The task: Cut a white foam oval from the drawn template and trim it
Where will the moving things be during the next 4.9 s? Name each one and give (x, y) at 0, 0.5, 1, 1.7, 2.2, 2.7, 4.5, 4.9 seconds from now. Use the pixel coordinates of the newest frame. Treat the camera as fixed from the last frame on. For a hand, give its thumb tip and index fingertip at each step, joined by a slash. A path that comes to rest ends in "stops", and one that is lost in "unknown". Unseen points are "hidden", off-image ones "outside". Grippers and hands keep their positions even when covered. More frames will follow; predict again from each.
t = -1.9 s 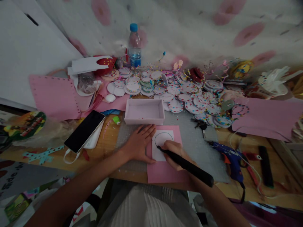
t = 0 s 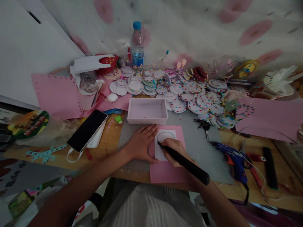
black utility knife: (184, 162) (201, 147) (213, 172) (216, 175) (196, 165) (191, 161) (192, 164) (192, 158)
white foam piece with drawn oval: (165, 142) (164, 143) (176, 161) (163, 153) (167, 149) (166, 140) stops
left hand: (159, 164)/(160, 130) (158, 164)/(158, 133) (179, 185)/(181, 168) (154, 158)/(150, 151) (162, 149)/(158, 145) (157, 143)/(157, 140) (155, 145)/(156, 138) (155, 142)/(157, 137)
right hand: (165, 152)/(163, 152) (183, 141)/(182, 139) (196, 157)/(196, 155) (196, 158)/(197, 156) (175, 150)/(175, 145) (170, 145)/(170, 140) (170, 153)/(168, 151) (170, 144)/(170, 142)

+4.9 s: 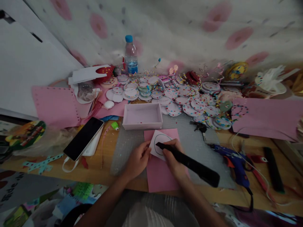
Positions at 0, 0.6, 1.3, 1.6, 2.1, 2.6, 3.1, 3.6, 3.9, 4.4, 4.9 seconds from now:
black utility knife: (188, 163) (179, 170) (179, 170) (183, 168) (186, 161) (190, 146) (193, 148) (192, 147) (189, 147) (193, 145) (194, 146)
white foam piece with drawn oval: (162, 144) (162, 142) (164, 143) (164, 143) (164, 143) (162, 144) (163, 153) (163, 155) (163, 159) (169, 165) (156, 164)
left hand: (151, 148)/(153, 143) (151, 148)/(153, 143) (152, 150)/(153, 145) (151, 149)/(152, 144) (152, 149)/(153, 144) (152, 148)/(153, 143) (161, 160)/(158, 163) (157, 155)/(153, 164) (158, 156)/(153, 162) (167, 162)/(164, 168) (132, 143)/(133, 148)
right hand: (166, 149)/(166, 147) (161, 150)/(162, 147) (160, 153)/(159, 152) (162, 156)/(160, 154) (165, 156)/(162, 155) (170, 150)/(168, 149) (176, 146)/(174, 145) (178, 151)/(174, 148) (177, 154)/(172, 150) (184, 146)/(180, 146) (182, 146)/(179, 142)

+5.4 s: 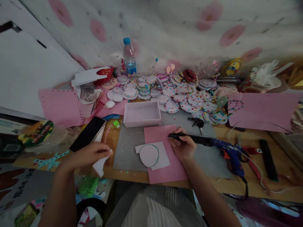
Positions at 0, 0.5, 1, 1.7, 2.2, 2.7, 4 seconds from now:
black utility knife: (191, 139) (190, 139) (192, 140) (190, 146) (190, 150) (194, 155) hidden
white foam piece with drawn oval: (152, 156) (152, 156) (155, 158) (167, 151) (170, 156) (172, 162) (175, 151)
left hand: (113, 152)/(107, 158) (116, 158)/(114, 157) (141, 155)/(141, 152) (159, 153)/(157, 156) (164, 160)/(164, 164) (166, 160)/(159, 171) (169, 170)/(166, 150)
right hand: (180, 138)/(178, 135) (179, 138)/(177, 135) (179, 139)/(178, 136) (177, 129)/(179, 126) (175, 130)/(177, 127) (177, 133)/(177, 129) unknown

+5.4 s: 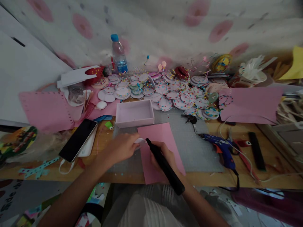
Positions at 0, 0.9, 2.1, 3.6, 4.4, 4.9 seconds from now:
black utility knife: (165, 166) (165, 166) (167, 152) (157, 153) stops
white foam piece with drawn oval: (140, 141) (139, 141) (128, 148) (162, 150) stops
left hand: (136, 144)/(137, 143) (137, 142)/(139, 141) (129, 139)/(130, 134) (88, 137)/(75, 122) unknown
right hand: (154, 154)/(153, 143) (153, 155)/(149, 145) (167, 144)/(159, 137) (169, 153)/(170, 153) stops

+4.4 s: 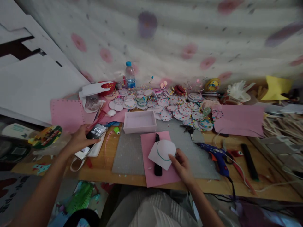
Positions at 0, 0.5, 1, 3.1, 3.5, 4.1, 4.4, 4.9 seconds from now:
white foam piece with drawn oval: (163, 153) (164, 154) (168, 151) (147, 167) (149, 155) (150, 154) (146, 158) (143, 150)
black smartphone: (93, 138) (93, 138) (96, 132) (91, 138) stops
right hand: (170, 155)/(171, 157) (171, 156)/(172, 158) (174, 154)/(175, 155) (151, 163)/(147, 166) (153, 153)/(149, 156) (154, 155)/(148, 170) (153, 154)/(154, 165) (157, 154)/(160, 145)

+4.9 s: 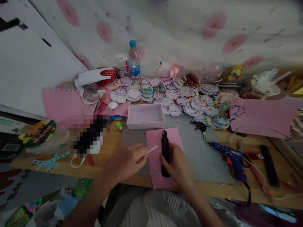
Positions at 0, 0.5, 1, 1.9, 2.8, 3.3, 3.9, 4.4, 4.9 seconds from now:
black utility knife: (165, 154) (189, 157) (182, 153) (174, 150) (174, 150) (180, 156) (177, 159) (171, 164) (171, 165)
white foam piece with drawn oval: (150, 151) (153, 142) (162, 140) (161, 142) (161, 141) (151, 141) (153, 143) (156, 149) (155, 150)
left hand: (144, 154)/(144, 157) (153, 147)/(156, 137) (160, 143)/(159, 144) (160, 143)/(159, 147) (160, 143)/(160, 146) (155, 142)/(153, 140) (155, 144)/(149, 147) (155, 150)/(154, 154) (155, 156)/(156, 157)
right hand: (164, 154)/(167, 144) (187, 155)/(182, 148) (181, 160)/(177, 147) (176, 158)/(176, 156) (179, 160)/(174, 158) (176, 158)/(176, 159) (172, 161)/(171, 159) (168, 166)/(165, 160) (168, 169)/(164, 162)

